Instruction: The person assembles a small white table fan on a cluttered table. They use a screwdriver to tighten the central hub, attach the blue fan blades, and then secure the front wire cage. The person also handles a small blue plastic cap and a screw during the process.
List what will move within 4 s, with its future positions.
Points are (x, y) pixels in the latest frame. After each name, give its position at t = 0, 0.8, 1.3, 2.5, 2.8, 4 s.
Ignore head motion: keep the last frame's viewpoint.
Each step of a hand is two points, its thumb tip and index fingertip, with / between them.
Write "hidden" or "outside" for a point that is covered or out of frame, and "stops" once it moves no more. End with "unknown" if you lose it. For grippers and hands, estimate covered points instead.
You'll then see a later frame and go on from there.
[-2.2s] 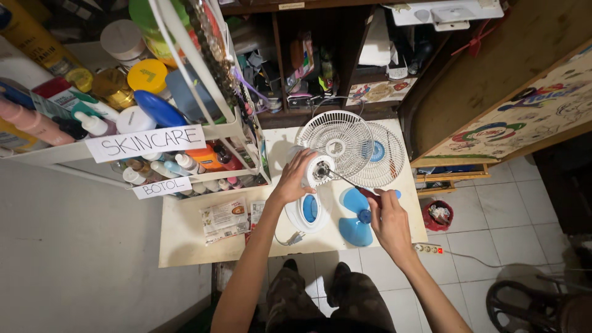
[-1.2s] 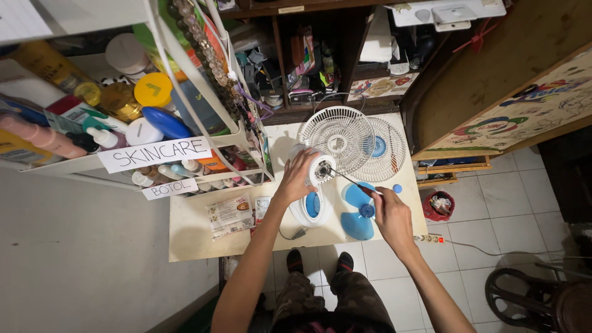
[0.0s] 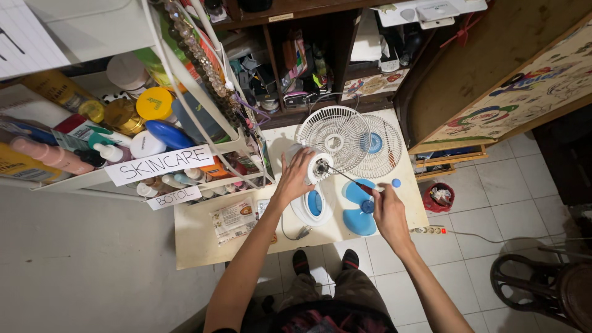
red-handled screwdriver: (358, 184) (356, 181) (371, 186) (348, 197) stops
right hand: (373, 194)/(378, 188) (366, 188)/(368, 183) (386, 191)/(382, 192) (361, 211)/(361, 199) (357, 213)/(352, 201) (347, 207)/(356, 198)

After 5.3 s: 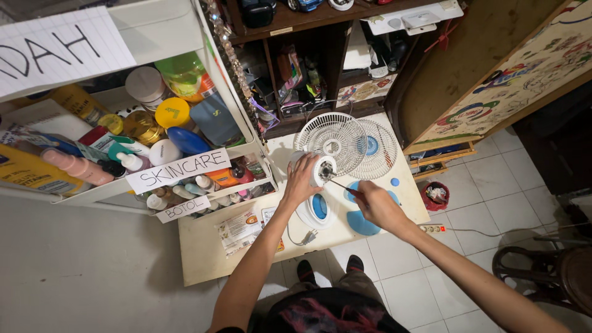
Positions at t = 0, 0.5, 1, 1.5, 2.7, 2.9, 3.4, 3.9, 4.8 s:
red-handled screwdriver: (353, 191) (354, 192) (352, 188) (348, 188) (352, 189) (352, 187) (354, 186) (355, 188) (369, 184)
right hand: (357, 201)/(361, 193) (361, 190)/(361, 198) (359, 190)/(367, 197) (359, 201)/(361, 194) (368, 203)/(363, 193) (359, 197)/(364, 194) (363, 198)/(362, 188) (361, 197)/(363, 191) (378, 194)/(378, 186)

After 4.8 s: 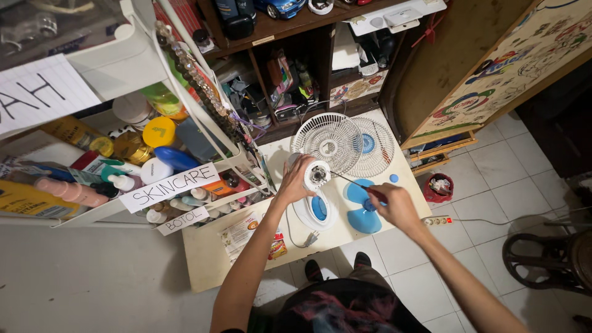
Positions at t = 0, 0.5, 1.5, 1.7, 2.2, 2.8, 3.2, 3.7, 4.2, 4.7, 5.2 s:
red-handled screwdriver: (362, 187) (355, 188) (355, 188) (355, 188) (353, 185) (357, 179) (354, 181) (355, 181) (381, 201) (340, 247) (349, 219)
left hand: (315, 197)/(314, 159) (315, 197)/(313, 158) (315, 196)/(312, 157) (316, 196)/(312, 157) (315, 193)/(313, 157) (315, 192)/(313, 156) (315, 193)/(312, 157) (315, 193)/(311, 157) (313, 202)/(288, 174) (342, 246)/(341, 236) (353, 224)/(357, 219)
right hand: (371, 196)/(370, 188) (360, 196)/(360, 188) (361, 195)/(361, 188) (360, 195)/(361, 188) (365, 199)/(359, 187) (360, 184)/(363, 183) (368, 195)/(364, 186) (361, 180)/(363, 185) (390, 203)/(379, 206) (339, 252)/(339, 252) (377, 217)/(375, 214)

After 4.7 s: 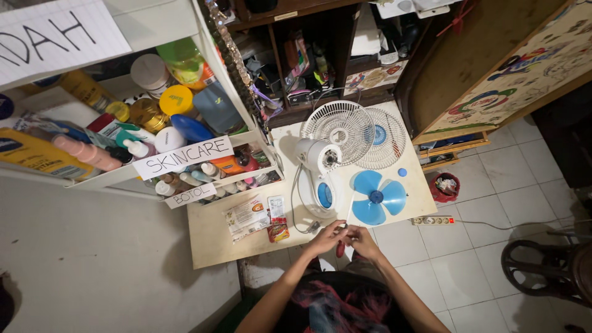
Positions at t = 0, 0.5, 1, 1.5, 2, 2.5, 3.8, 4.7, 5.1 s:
red-handled screwdriver: (343, 233) (354, 206) (376, 197) (378, 204) (359, 212) (298, 225) (313, 229) stops
white rear fan grille with open center: (338, 134) (338, 134) (338, 134) (332, 132) (346, 129) (425, 148) (373, 157) (333, 159) (335, 158)
left hand: (346, 232)/(346, 223) (359, 211)/(363, 207) (384, 207)/(371, 191) (386, 214)/(384, 193) (364, 224)/(362, 202) (299, 221)/(294, 212) (316, 199)/(311, 183) (313, 198)/(297, 183) (312, 194)/(299, 179)
right hand: (343, 238)/(342, 238) (383, 206)/(381, 204) (377, 139)/(379, 141) (375, 134)/(376, 134) (372, 136)/(374, 138) (450, 179)/(451, 180) (422, 184)/(427, 169) (379, 153)/(377, 145) (382, 153)/(380, 144)

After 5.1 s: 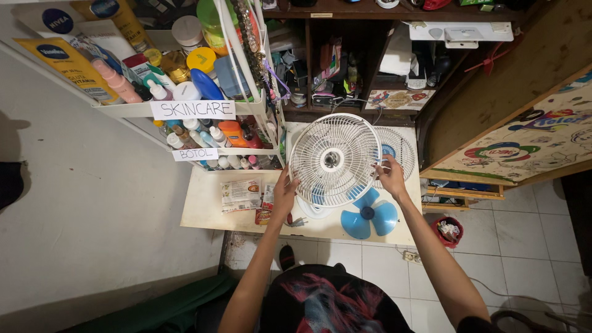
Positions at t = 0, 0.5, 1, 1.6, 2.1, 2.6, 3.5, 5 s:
left hand: (297, 179)/(290, 163) (296, 177)/(287, 158) (296, 157)/(292, 142) (296, 152)/(293, 140) (295, 152)/(293, 140) (300, 164)/(295, 142) (305, 168)/(295, 151) (303, 172)/(298, 160)
right hand: (377, 166)/(378, 157) (375, 167)/(378, 159) (370, 171)/(374, 167) (370, 154)/(373, 148) (370, 154)/(374, 145) (371, 158)/(376, 149) (369, 158)/(376, 151) (366, 156)/(372, 151)

